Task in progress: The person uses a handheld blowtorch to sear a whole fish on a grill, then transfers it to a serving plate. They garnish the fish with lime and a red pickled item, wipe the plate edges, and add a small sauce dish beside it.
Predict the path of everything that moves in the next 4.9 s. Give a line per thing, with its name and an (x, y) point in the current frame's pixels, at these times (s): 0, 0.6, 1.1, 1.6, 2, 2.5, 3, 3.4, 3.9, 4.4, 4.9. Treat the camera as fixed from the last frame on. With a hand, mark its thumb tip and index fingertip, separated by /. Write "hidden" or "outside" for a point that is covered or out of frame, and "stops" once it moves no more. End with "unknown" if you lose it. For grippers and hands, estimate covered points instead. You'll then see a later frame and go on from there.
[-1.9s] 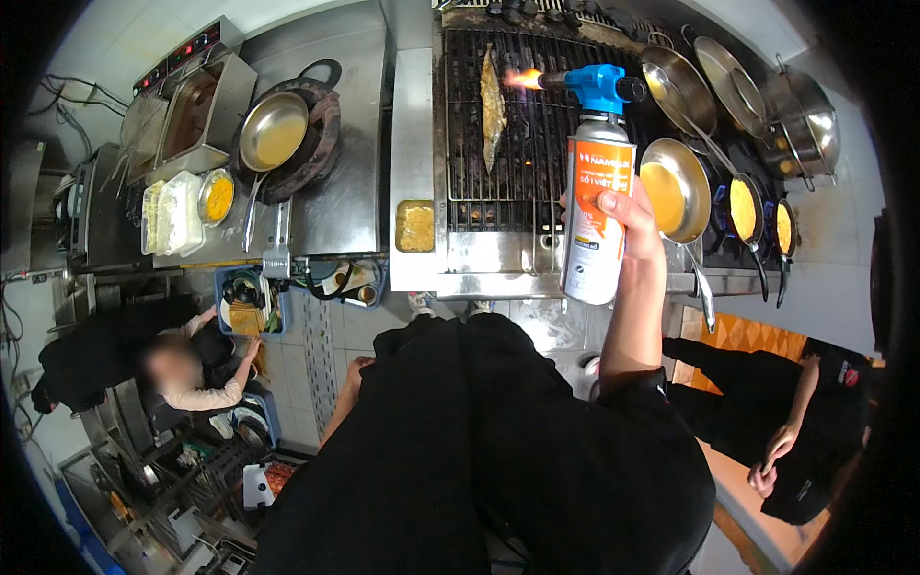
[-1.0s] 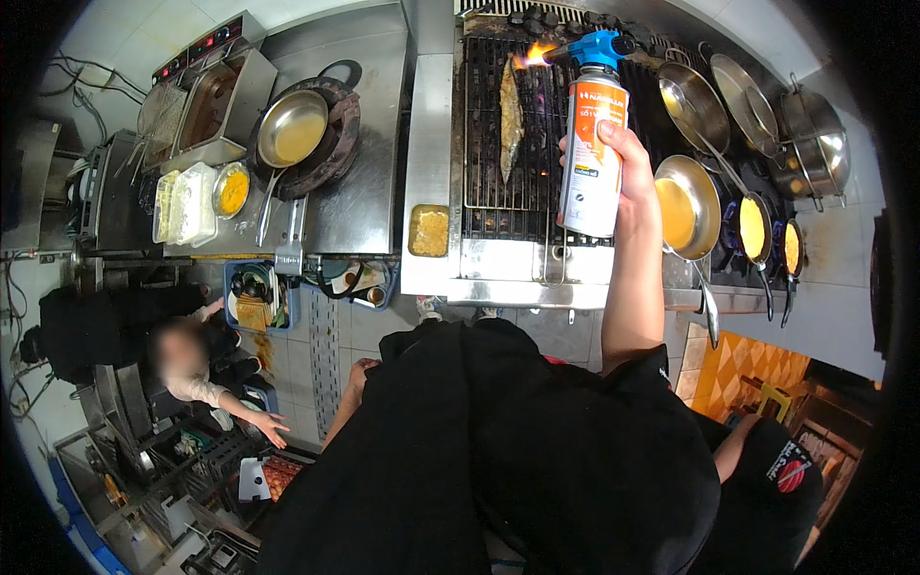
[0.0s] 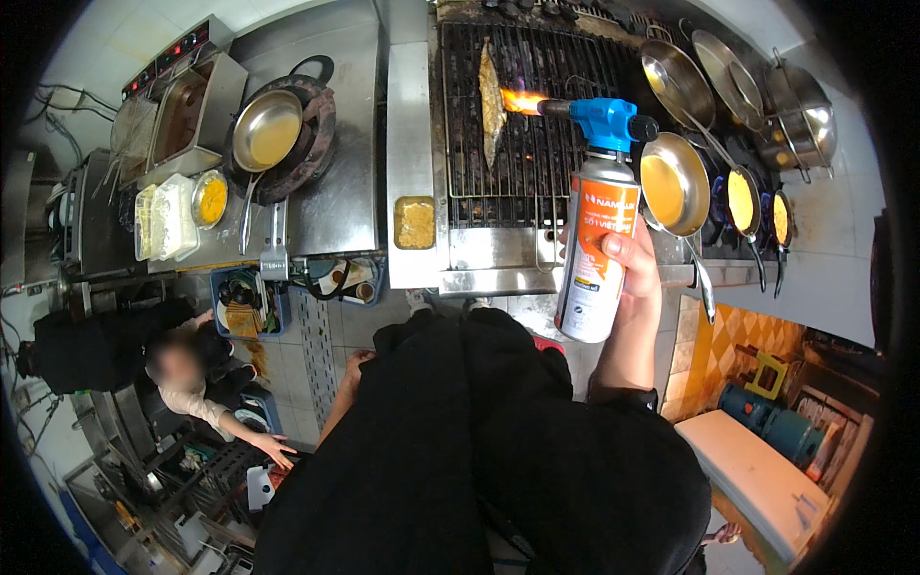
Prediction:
blowtorch with blue head and orange-white canister: (602, 216) (600, 207) (593, 160) (593, 169) (608, 226) (608, 268) (615, 247) (622, 216) (628, 202) (626, 254) (621, 280)
left hand: (375, 353)/(372, 354) (371, 352)/(371, 352) (371, 356)/(370, 357) (373, 358)/(370, 356) (367, 353)/(368, 352) (385, 354)/(383, 352) (382, 366)/(380, 365) (382, 368)/(379, 368) (382, 369)/(379, 368) (390, 365)/(386, 367) (392, 361)/(384, 367)
right hand: (609, 242)/(579, 187) (611, 226)/(575, 181) (601, 164)/(568, 147) (602, 176)/(568, 156) (620, 246)/(581, 193) (623, 299)/(581, 246) (629, 270)/(587, 219) (636, 231)/(594, 186) (642, 213)/(601, 178) (640, 273)/(598, 219) (639, 304)/(595, 255)

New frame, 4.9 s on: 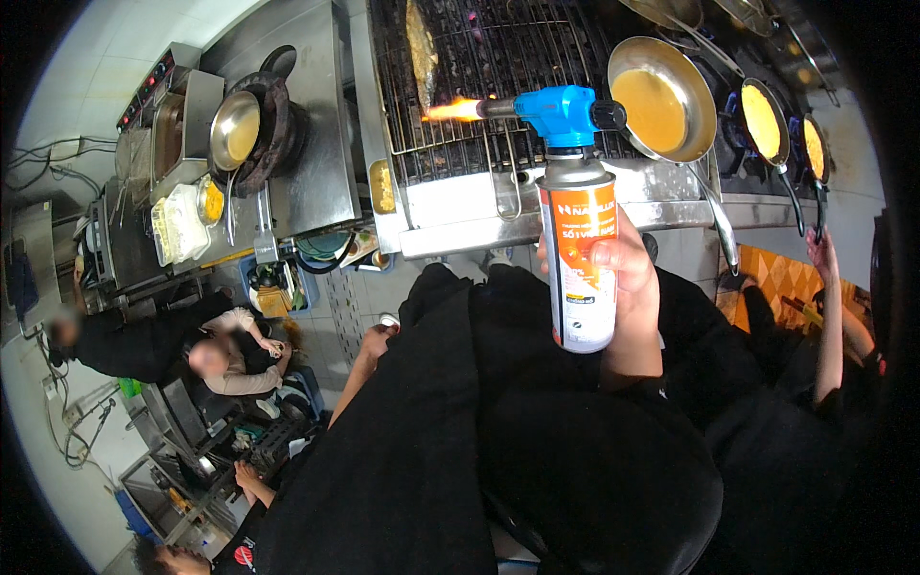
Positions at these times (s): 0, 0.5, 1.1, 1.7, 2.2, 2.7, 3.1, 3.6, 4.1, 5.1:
blowtorch with blue head and orange-white canister: (579, 223) (589, 166) (573, 84) (541, 25) (572, 100) (592, 165) (582, 201) (578, 198) (566, 119) (518, 231)
right hand: (598, 255)/(548, 194) (609, 181)/(553, 128) (592, 83)/(537, 73) (549, 11)/(506, 17) (593, 102)/(536, 85) (615, 175)/(554, 131) (601, 220)/(544, 165) (600, 219)/(541, 162) (581, 117)/(536, 97) (512, 282)/(499, 215)

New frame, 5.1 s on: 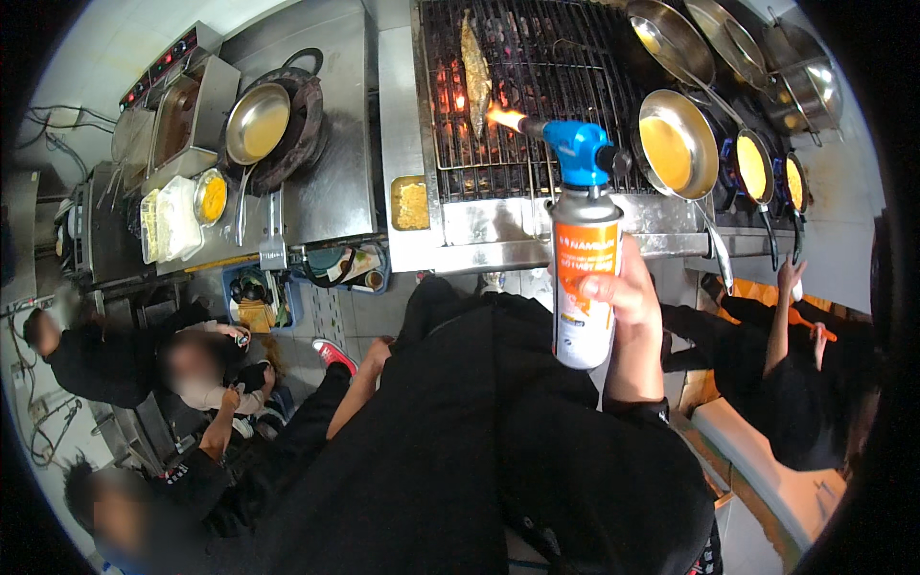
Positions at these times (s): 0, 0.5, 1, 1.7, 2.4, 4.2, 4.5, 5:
blowtorch with blue head and orange-white canister: (586, 247) (521, 237) (489, 118) (478, 181) (450, 226) (497, 146) (522, 103) (584, 175)
left hand: (401, 345)/(396, 344) (369, 327)/(363, 323) (367, 327)/(362, 328) (347, 284)/(349, 286) (433, 251)/(420, 199) (494, 255)/(477, 183) (535, 270)/(523, 217) (609, 231)/(610, 172)
right hand: (590, 288)/(561, 233) (500, 277)/(506, 231) (473, 129)/(482, 114) (459, 207)/(474, 180) (436, 288)/(456, 248) (478, 194)/(500, 165) (510, 127)/(508, 112) (584, 217)/(557, 193)

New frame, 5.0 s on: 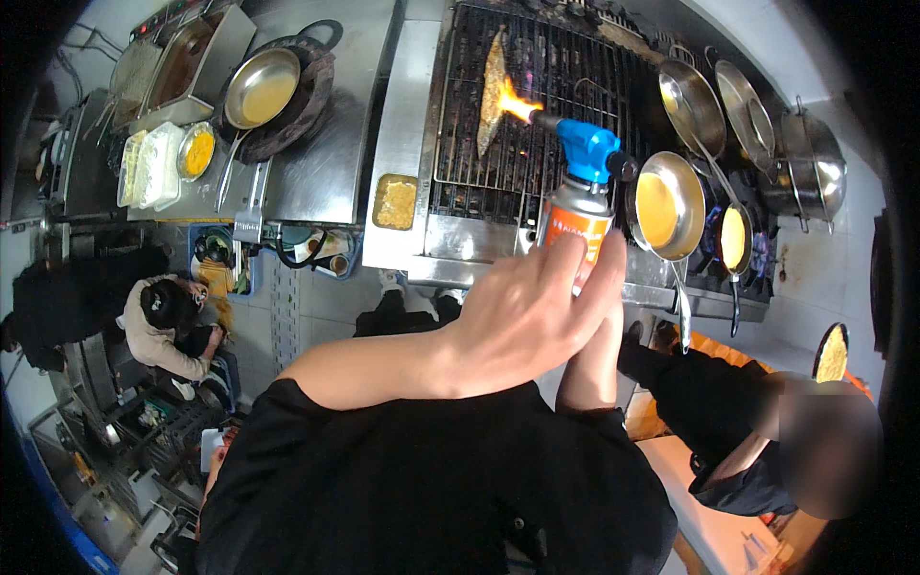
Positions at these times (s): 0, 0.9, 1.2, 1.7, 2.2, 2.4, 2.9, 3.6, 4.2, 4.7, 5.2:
blowtorch with blue head and orange-white canister: (578, 224) (618, 212) (613, 178) (611, 205) (608, 267) (600, 282) (624, 238) (611, 157) (611, 225) (580, 288) (508, 279)
left hand: (592, 289)/(609, 240) (660, 179)/(665, 156) (660, 148)/(666, 122) (657, 172)/(664, 148) (656, 229)/(653, 213) (651, 239)/(648, 223) (671, 209)/(670, 191) (654, 138)/(656, 115) (664, 185)/(666, 171) (625, 259)/(618, 253) (498, 256)/(473, 250)
right hand: (568, 265)/(547, 234) (606, 236)/(588, 188) (614, 179)/(583, 154) (616, 215)/(591, 178) (603, 279)/(577, 240) (596, 289)/(570, 250) (617, 249)/(593, 207) (599, 171)/(576, 137) (602, 250)/(578, 198) (559, 327)/(545, 276) (476, 324)/(495, 257)

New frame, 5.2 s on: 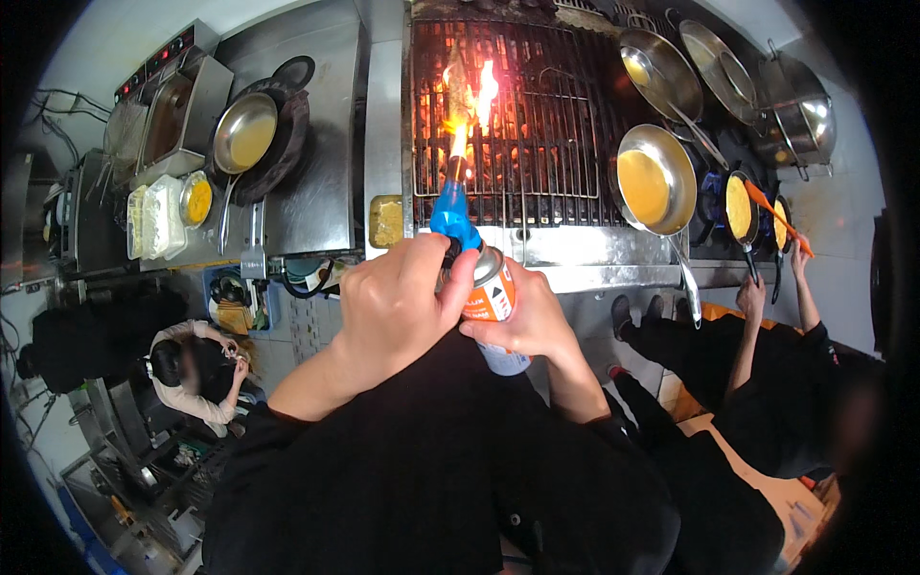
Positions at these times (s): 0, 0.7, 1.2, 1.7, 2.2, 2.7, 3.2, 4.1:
blowtorch with blue head and orange-white canister: (483, 280) (416, 227) (379, 216) (321, 161) (314, 176) stops
left hand: (467, 260)/(439, 257) (391, 232)/(390, 219) (336, 305)/(322, 277) (277, 360)/(260, 348) (262, 344)/(251, 332) (352, 332)/(367, 325) (445, 417)/(459, 414) (461, 471)/(472, 469)
right hand: (467, 328)/(479, 261) (440, 264)/(455, 224) (404, 262)/(412, 223) (322, 176)/(337, 152) (326, 207)/(363, 173) (423, 353)/(440, 342) (450, 458)/(443, 462) (486, 517)/(484, 515)

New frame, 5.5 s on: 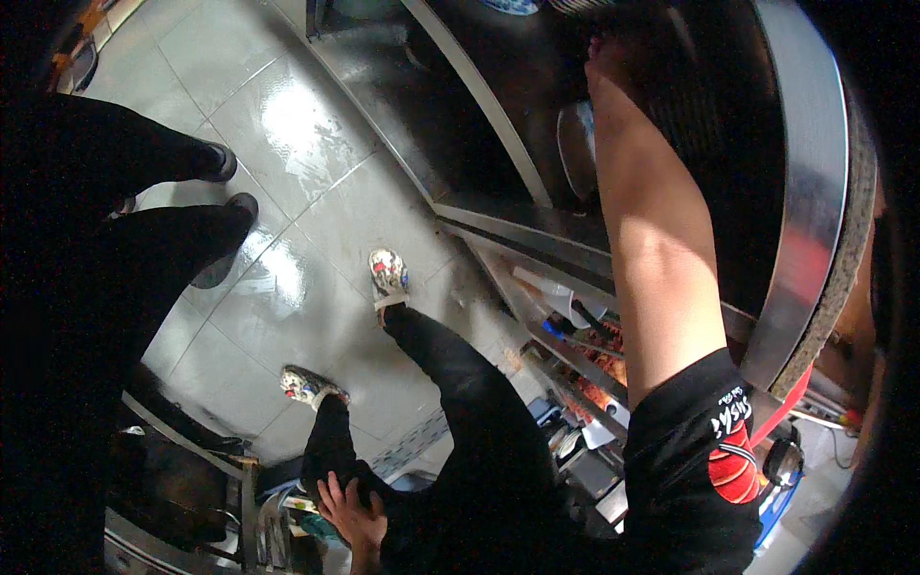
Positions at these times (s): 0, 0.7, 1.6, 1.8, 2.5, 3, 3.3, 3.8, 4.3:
long white serving plate: hidden hidden (426, 256) (352, 455) (384, 569) (446, 558) (441, 556) outside outside
metal tongs: hidden hidden hidden hidden hidden hidden (291, 547) outside hidden
left hand: (372, 498)/(353, 484) (369, 491)/(351, 478) (341, 473)/(327, 460) (300, 496)/(309, 473) outside/(426, 568) outside/(492, 562) outside/(484, 561) outside outside
right hand: (615, 19)/(623, 18) outside (493, 343)/(477, 340) (456, 442)/(429, 441) outside/(304, 567) (273, 540)/(252, 526) (280, 554)/(283, 541) outside unknown

